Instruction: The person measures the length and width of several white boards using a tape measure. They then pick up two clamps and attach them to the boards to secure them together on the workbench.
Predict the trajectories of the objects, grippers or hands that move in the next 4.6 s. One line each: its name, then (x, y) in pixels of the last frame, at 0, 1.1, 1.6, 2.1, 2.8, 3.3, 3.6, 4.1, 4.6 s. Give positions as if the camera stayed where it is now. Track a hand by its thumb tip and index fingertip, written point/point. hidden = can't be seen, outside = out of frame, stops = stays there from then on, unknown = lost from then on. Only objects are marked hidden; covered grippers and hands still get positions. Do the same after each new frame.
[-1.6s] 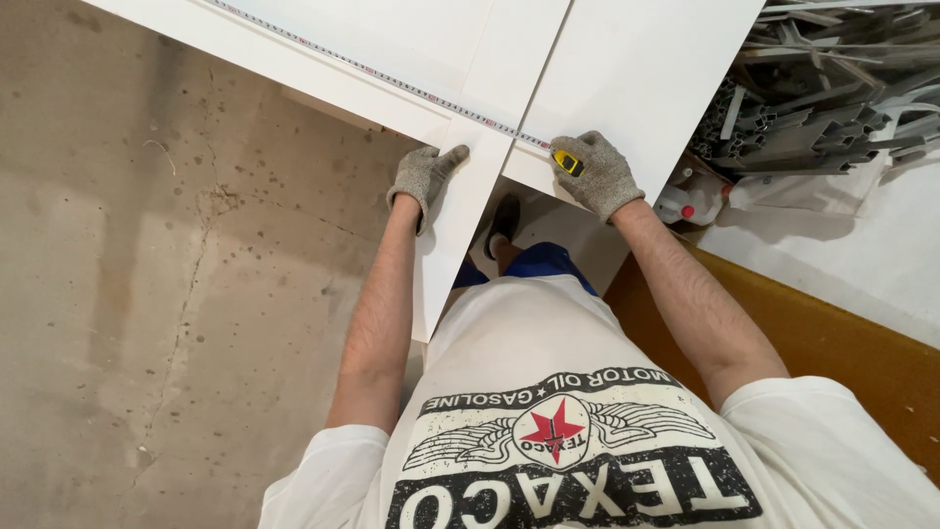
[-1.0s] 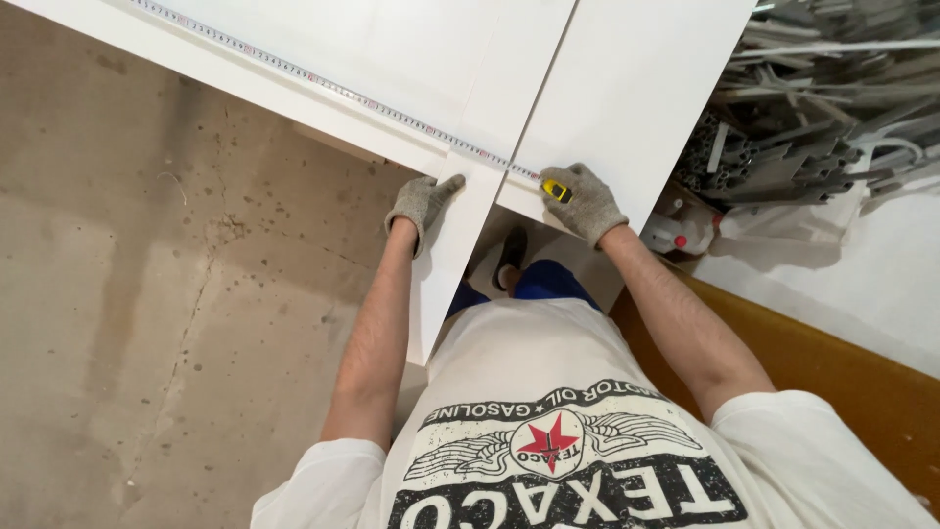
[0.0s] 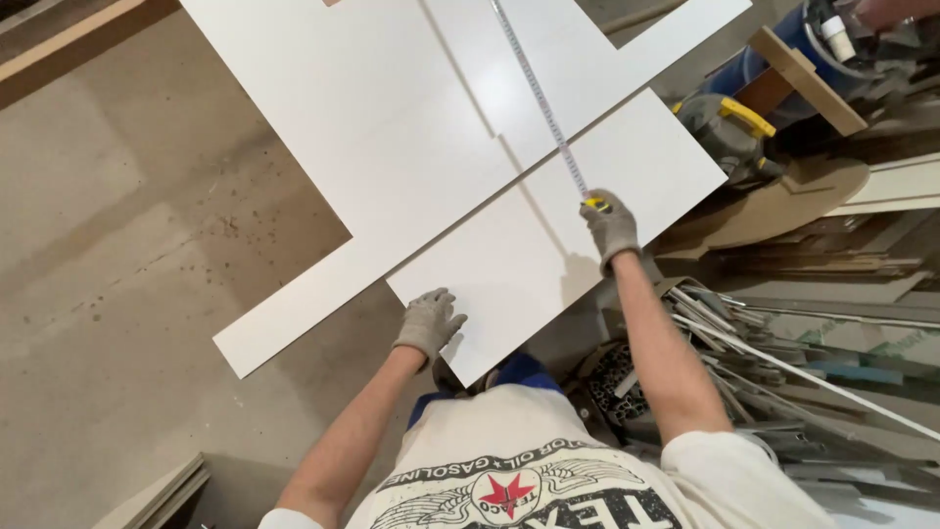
yellow and black tape measure: (598, 203) (652, 123) (666, 126) (680, 122) stops
left hand: (462, 314)/(451, 299) (553, 221)/(533, 214) (612, 126)/(592, 85) (627, 104)/(607, 65) stops
right hand: (577, 210)/(585, 195) (640, 129)/(643, 119) (657, 128)/(661, 115) (668, 123)/(675, 110) stops

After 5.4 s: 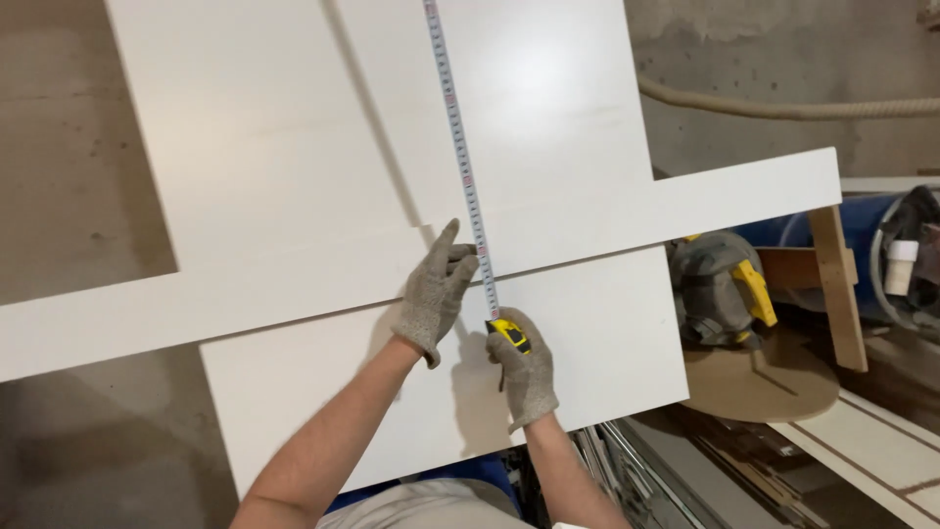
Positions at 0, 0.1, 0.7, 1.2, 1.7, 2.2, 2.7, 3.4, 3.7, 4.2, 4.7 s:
yellow and black tape measure: (510, 335) (461, 345) (275, 368) (245, 393) (231, 405) (226, 405) (227, 406) (313, 382) (477, 359) (647, 294) (670, 286)
left hand: (476, 252)/(457, 223) (418, 255)/(397, 225) (224, 243)/(238, 255) (195, 281)/(194, 259) (196, 270)/(205, 270) (191, 266)/(207, 272) (196, 269)/(211, 270) (205, 259)/(196, 226) (370, 344)/(377, 307) (509, 337)/(514, 311) (503, 333)/(510, 307)
right hand: (489, 340)/(502, 314) (438, 350)/(451, 323) (249, 374)/(274, 349) (213, 390)/(255, 364) (214, 397)/(244, 376) (207, 397)/(239, 378) (209, 396)/(242, 376) (293, 379)/(321, 355) (457, 350)/(478, 332) (624, 291)/(638, 275) (651, 284)/(667, 268)

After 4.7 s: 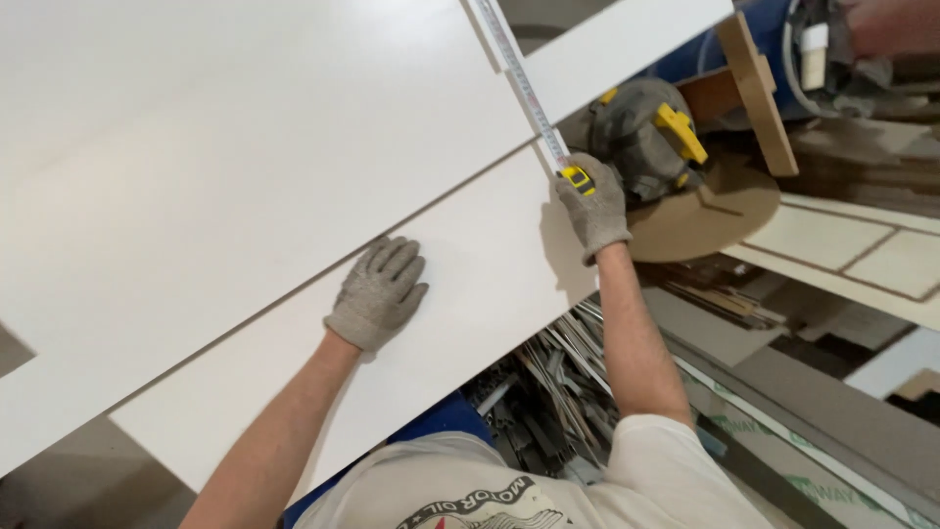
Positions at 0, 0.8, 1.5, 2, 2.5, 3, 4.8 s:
yellow and black tape measure: (577, 179) (584, 192) (526, 274) (462, 451) (444, 462) (431, 441) (419, 411)
left hand: (426, 289)/(422, 262) (432, 290)/(425, 266) (427, 282)/(424, 264) (126, 102)/(127, 89) (152, 104)/(178, 117) (124, 62)/(141, 68) (78, 17)/(117, 47)
right hand: (559, 184)/(570, 161) (557, 193)/(570, 171) (500, 277)/(513, 256) (443, 456)/(450, 425) (421, 466)/(439, 438) (410, 444)/(429, 417) (399, 414)/(419, 387)

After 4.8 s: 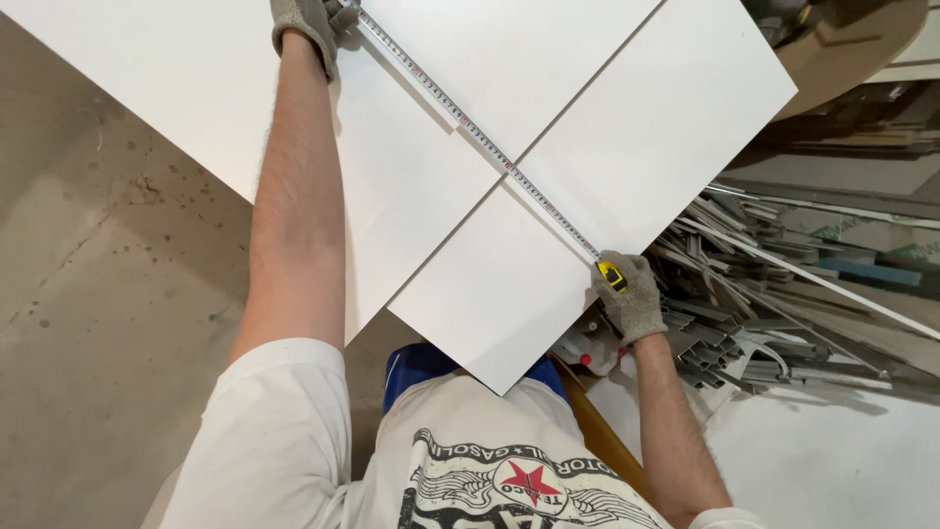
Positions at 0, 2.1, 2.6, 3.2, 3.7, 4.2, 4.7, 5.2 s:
yellow and black tape measure: (611, 275) (608, 311) (599, 307) (570, 324) (493, 333) (445, 352) (436, 350) (432, 345)
right hand: (594, 281)/(603, 257) (589, 311)/(601, 287) (582, 310)/(591, 287) (551, 325)/(556, 303) (478, 342)/(478, 313) (433, 360)/(439, 331) (425, 356)/(429, 330) (422, 353)/(426, 327)

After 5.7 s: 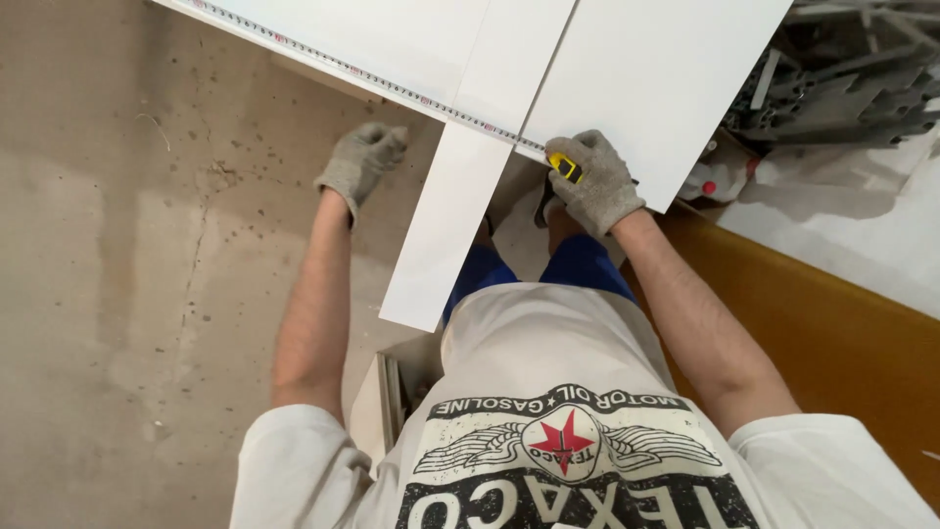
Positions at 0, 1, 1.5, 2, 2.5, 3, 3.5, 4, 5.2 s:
yellow and black tape measure: (566, 166) (572, 174) (569, 173) (596, 130) outside outside outside outside outside
left hand: (398, 129)/(400, 136) (451, 136)/(449, 142) (438, 124)/(429, 139) outside outside outside outside outside outside
right hand: (553, 176)/(548, 150) (554, 178)/(556, 150) (550, 180)/(552, 154) (581, 140)/(576, 117) outside outside outside outside outside

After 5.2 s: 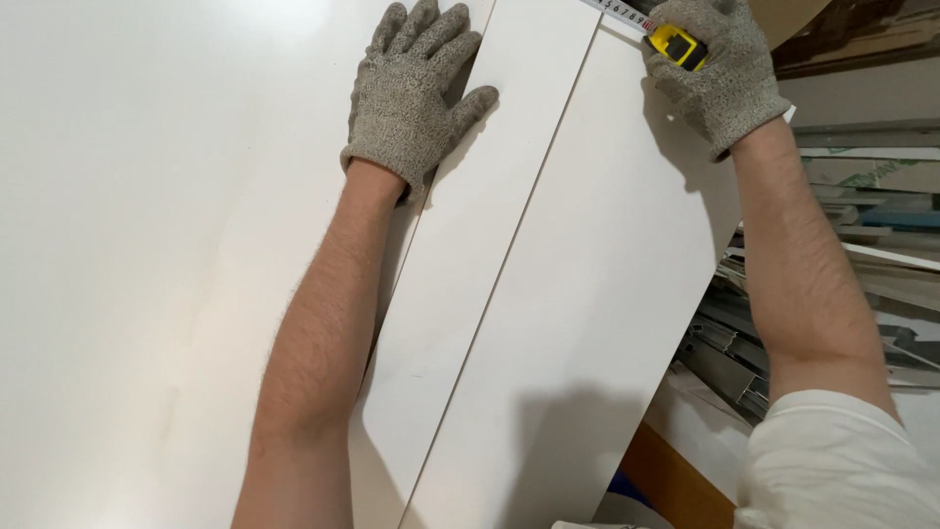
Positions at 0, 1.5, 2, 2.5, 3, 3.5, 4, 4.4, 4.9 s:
yellow and black tape measure: (677, 46) (623, 278) outside outside (564, 345) outside hidden hidden hidden
left hand: (492, 91)/(475, 36) (340, 104)/(350, 46) outside outside outside outside outside outside outside
right hand: (654, 54)/(654, 24) (594, 298)/(590, 264) outside outside (563, 329)/(584, 313) outside outside outside outside

